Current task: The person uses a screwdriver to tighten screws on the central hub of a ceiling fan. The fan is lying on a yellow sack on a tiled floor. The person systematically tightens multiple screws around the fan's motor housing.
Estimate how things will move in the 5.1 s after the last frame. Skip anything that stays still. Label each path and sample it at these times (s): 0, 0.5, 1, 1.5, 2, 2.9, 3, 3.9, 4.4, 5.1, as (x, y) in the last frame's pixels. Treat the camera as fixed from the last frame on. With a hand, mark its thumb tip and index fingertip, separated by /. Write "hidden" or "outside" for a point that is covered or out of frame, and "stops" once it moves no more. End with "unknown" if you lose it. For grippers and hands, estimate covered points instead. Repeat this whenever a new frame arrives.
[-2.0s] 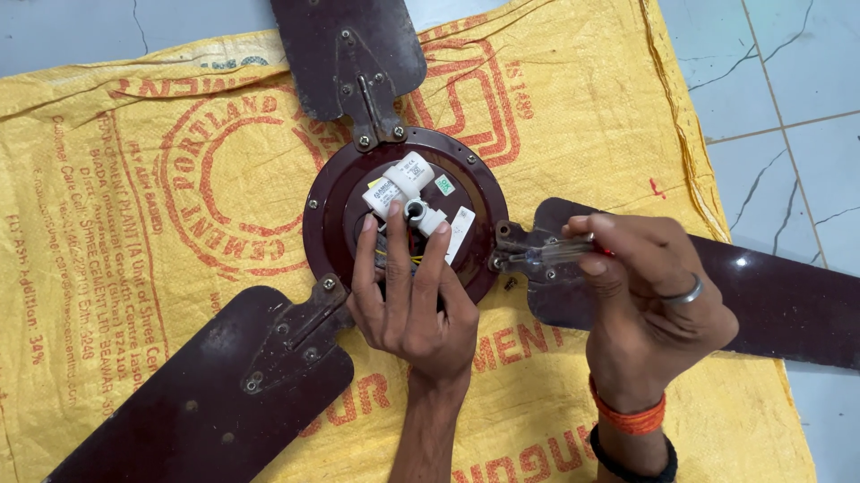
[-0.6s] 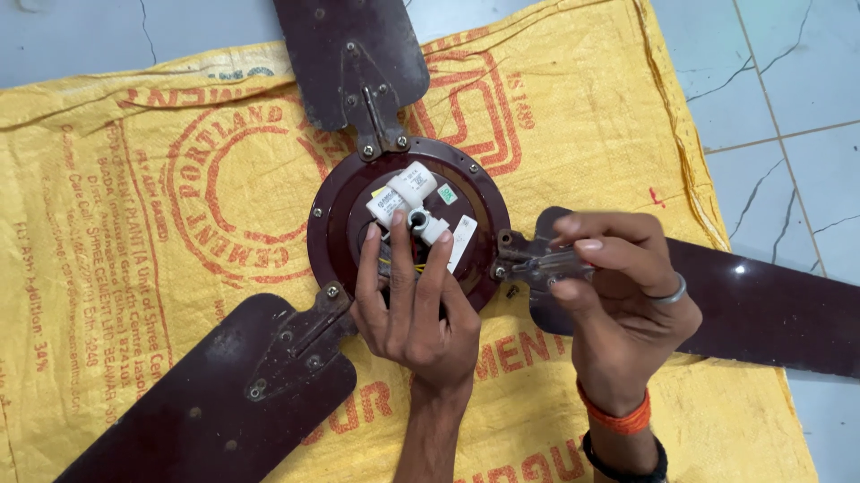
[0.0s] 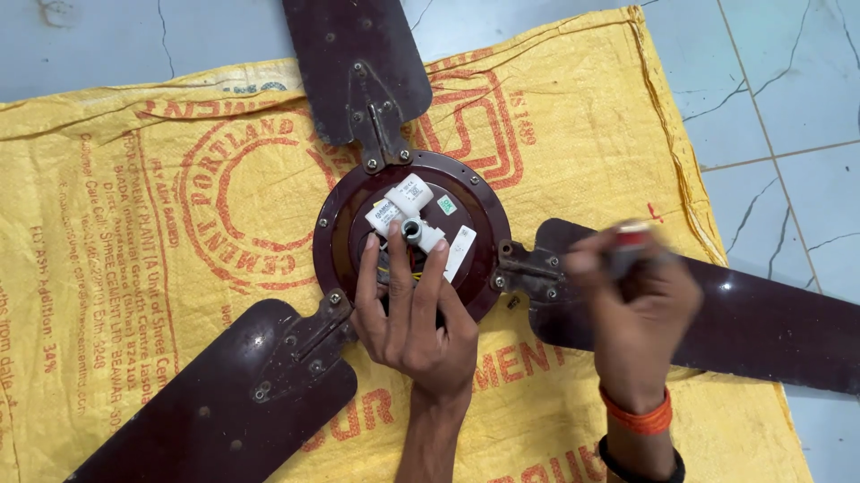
clear screwdriver with red cap: (623, 250) (505, 278) (506, 283) (499, 280) (499, 281) (500, 276) (499, 276) (498, 281) stops
right hand: (578, 248)/(586, 244) (496, 285)/(505, 266) (516, 289)/(499, 265) (515, 284)/(499, 270) (513, 283)/(499, 269) (517, 287)/(505, 266) (524, 282)/(505, 264) (526, 290)/(505, 269) (496, 286)/(515, 278) (501, 284)/(496, 268)

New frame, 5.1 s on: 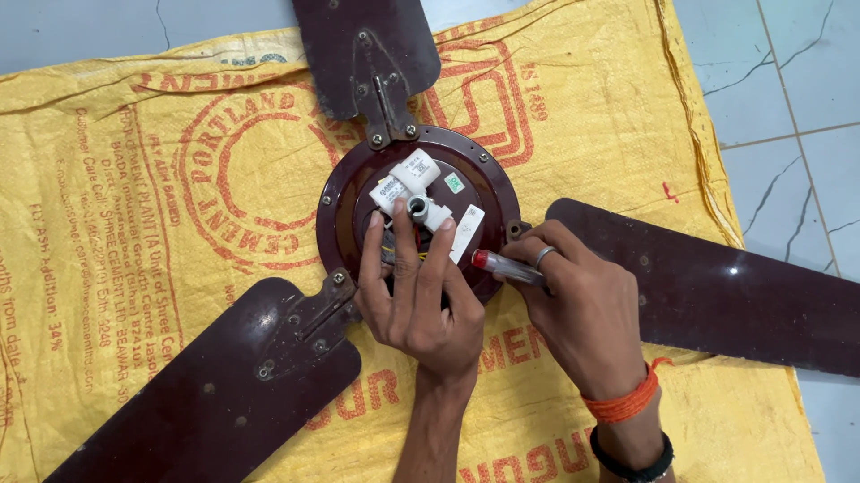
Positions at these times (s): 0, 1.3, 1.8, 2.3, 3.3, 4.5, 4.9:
clear screwdriver with red cap: (512, 268) (541, 260) (559, 246) (539, 258) (532, 293) (503, 269) (489, 285)
single maroon fan blade: (748, 306) (759, 307) (769, 303) (769, 300) (756, 342) stops
left hand: (431, 246)/(447, 219) (429, 247)/(443, 223) (428, 250)/(442, 223) (430, 258)/(445, 236) (438, 277)/(468, 263) (306, 278)/(298, 245) (319, 262)/(307, 234)
right hand: (510, 266)/(506, 250) (531, 276)/(526, 210) (549, 251)/(534, 209) (556, 268)/(516, 230) (521, 310)/(495, 300) (487, 287)/(506, 269) (471, 300)/(492, 286)

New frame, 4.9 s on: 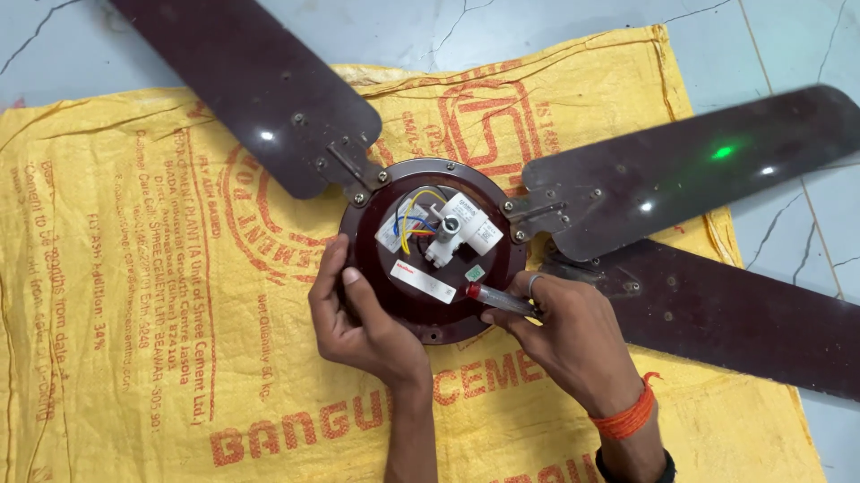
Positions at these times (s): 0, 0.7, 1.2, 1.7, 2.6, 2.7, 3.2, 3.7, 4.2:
clear screwdriver with red cap: (505, 301) (499, 305) (687, 218) (597, 228) (569, 233) (566, 236) (557, 231) (553, 235) (545, 239)
left hand: (349, 275)/(339, 249) (351, 273)/(345, 242) (346, 270)/(338, 241) (340, 266)/(337, 239) (433, 275)/(454, 261) (437, 276)/(456, 262) (538, 283)/(549, 254) (532, 280)/(543, 262) (517, 285)/(534, 256)
right hand: (488, 315)/(508, 302) (491, 319)/(482, 304) (638, 239)/(634, 223) (555, 249)/(569, 221) (535, 255)/(540, 229) (532, 255)/(534, 231) (537, 257)/(532, 232) (538, 258)/(533, 244) (529, 260)/(536, 249)

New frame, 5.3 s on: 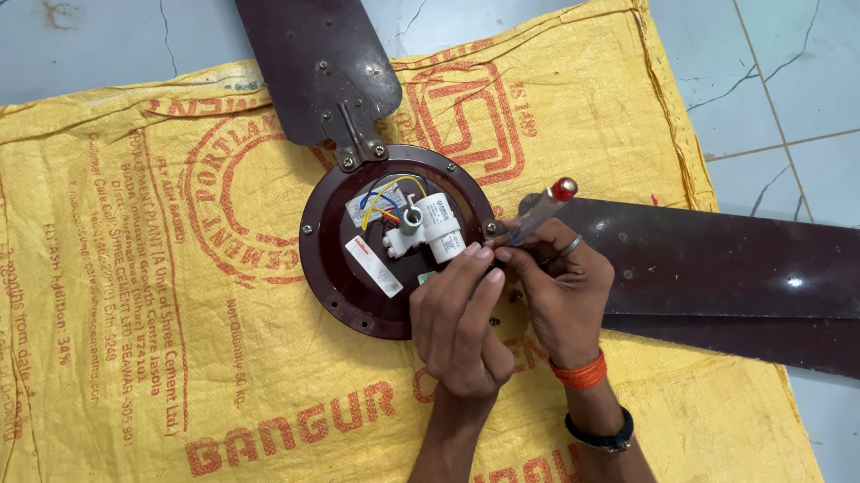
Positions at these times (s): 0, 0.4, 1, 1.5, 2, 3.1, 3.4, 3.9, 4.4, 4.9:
clear screwdriver with red cap: (535, 216) (525, 219) (547, 217) (537, 220) (519, 227) (521, 229) (552, 212) (543, 217) (541, 225) (548, 208)
left hand: (477, 305)/(493, 272) (487, 281)/(517, 241) (476, 291)/(492, 253) (484, 282)/(513, 239) (492, 277)/(526, 235) (493, 277)/(523, 241) (479, 285)/(498, 245) (482, 280)/(504, 240) stops
right hand: (509, 247)/(509, 231) (511, 250)/(503, 224) (511, 247)/(515, 224) (517, 249)/(509, 215) (513, 249)/(501, 235) (506, 252)/(505, 231) (512, 243)/(520, 219) (512, 246)/(513, 223) (515, 246)/(512, 217) (516, 243)/(529, 216)

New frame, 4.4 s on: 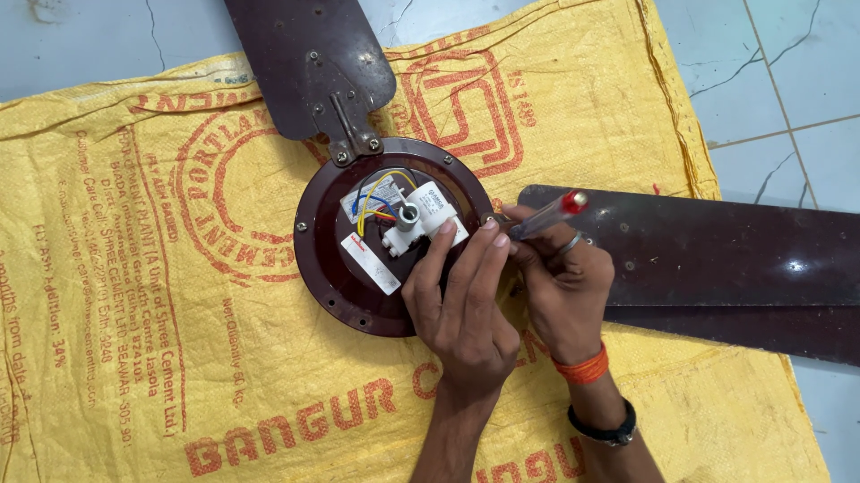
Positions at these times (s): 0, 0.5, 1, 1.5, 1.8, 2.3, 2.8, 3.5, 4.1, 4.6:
clear screwdriver with red cap: (540, 220) (547, 202) (548, 203) (545, 208) (540, 217) (539, 212) (549, 212) (531, 223) (538, 225) (527, 223)
left hand: (479, 278)/(500, 236) (478, 275)/(500, 236) (482, 274)/(501, 236) (481, 272)/(503, 234) (481, 275)/(503, 234) (487, 274)/(508, 238) (488, 272)/(511, 237) (489, 276)/(524, 238) (483, 281)/(511, 242) (493, 277)/(525, 236)
right hand: (513, 242)/(511, 212) (514, 239)/(527, 211) (514, 239)/(535, 216) (512, 241)/(528, 220) (515, 244)/(522, 226) (515, 240)/(511, 219) (516, 244)/(524, 198) (516, 240)/(524, 208) (519, 242)/(514, 223) (520, 244)/(507, 226)

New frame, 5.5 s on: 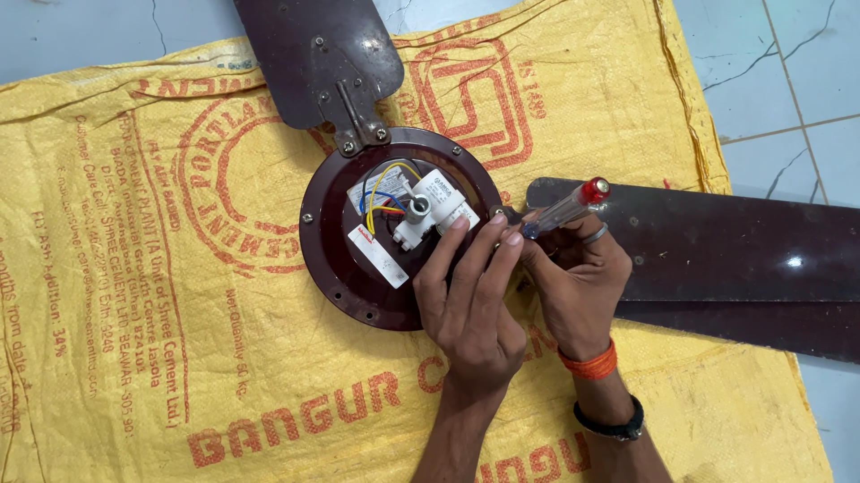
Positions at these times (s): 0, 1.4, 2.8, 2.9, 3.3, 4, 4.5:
clear screwdriver with red cap: (556, 212) (552, 213) (553, 215) (554, 216) (552, 219) (538, 222) (569, 210)
left hand: (492, 267)/(513, 234) (494, 268)/(517, 235) (493, 267)/(516, 231) (494, 268)/(516, 232) (492, 266)/(515, 233) (507, 272)/(545, 233) (492, 274)/(516, 234)
right hand: (521, 238)/(537, 219) (520, 235)/(525, 216) (522, 237)/(531, 215) (522, 237)/(531, 214) (518, 237)/(526, 220) (506, 246)/(515, 240) (524, 231)/(532, 210)

